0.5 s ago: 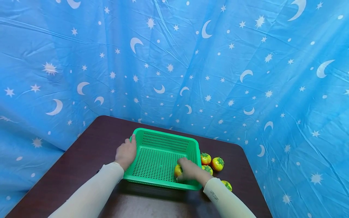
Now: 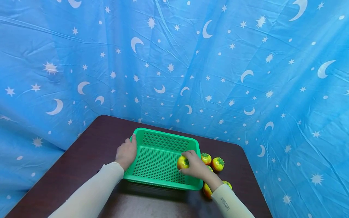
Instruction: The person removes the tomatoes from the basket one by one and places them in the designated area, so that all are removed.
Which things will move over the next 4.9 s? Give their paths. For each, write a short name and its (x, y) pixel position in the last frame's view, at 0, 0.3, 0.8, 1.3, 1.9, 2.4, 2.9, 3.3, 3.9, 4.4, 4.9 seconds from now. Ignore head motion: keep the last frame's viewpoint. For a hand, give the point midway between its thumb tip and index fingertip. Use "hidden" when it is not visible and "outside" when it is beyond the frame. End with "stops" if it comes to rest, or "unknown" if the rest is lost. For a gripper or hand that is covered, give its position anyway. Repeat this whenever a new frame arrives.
yellow-red tomato with green stem: (184, 163) (190, 160) (202, 164) (215, 171) (220, 184) (219, 194) (219, 198) (217, 202) (214, 205) stops
right hand: (176, 163) (184, 159) (196, 163) (209, 170) (213, 183) (211, 193) (210, 196) (209, 201) (206, 206) stops

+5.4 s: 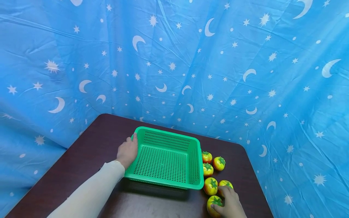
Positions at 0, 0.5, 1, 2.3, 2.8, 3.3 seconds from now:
right hand: (210, 198) (205, 175) (190, 158) (162, 162) (165, 176) (170, 182)

